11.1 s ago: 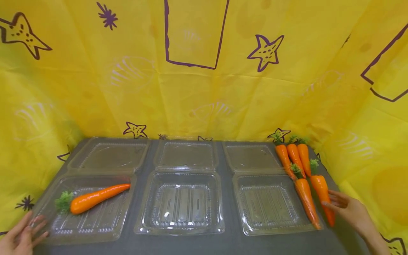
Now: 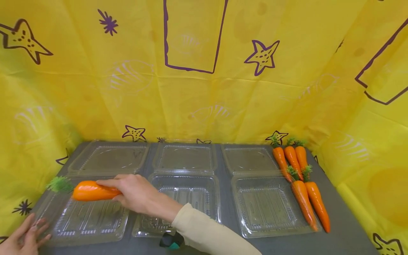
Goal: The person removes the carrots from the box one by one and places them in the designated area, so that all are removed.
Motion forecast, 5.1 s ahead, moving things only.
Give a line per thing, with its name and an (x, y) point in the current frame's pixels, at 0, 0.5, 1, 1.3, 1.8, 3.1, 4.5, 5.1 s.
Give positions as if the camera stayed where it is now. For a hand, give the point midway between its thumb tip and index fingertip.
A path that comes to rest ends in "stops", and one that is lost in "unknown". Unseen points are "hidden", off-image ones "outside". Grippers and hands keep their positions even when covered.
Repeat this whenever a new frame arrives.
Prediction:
orange toy carrot: (99, 191) (120, 183) (135, 175) (141, 171) (153, 169) (192, 163) (241, 165) (258, 167)
right hand: (100, 193) (119, 185) (133, 177) (139, 175) (151, 173) (192, 167) (242, 168) (259, 170)

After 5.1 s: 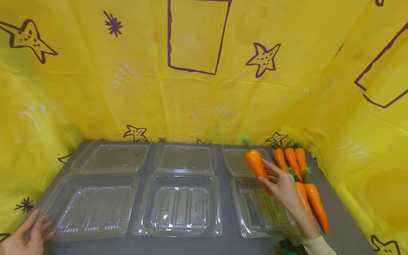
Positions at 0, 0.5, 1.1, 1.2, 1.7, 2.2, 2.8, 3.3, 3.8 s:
orange toy carrot: (258, 168) (279, 168) (309, 178) (314, 179) (327, 185) (330, 194) (328, 200) stops
right hand: (259, 171) (281, 173) (311, 181) (317, 181) (329, 185) (332, 194) (329, 201) stops

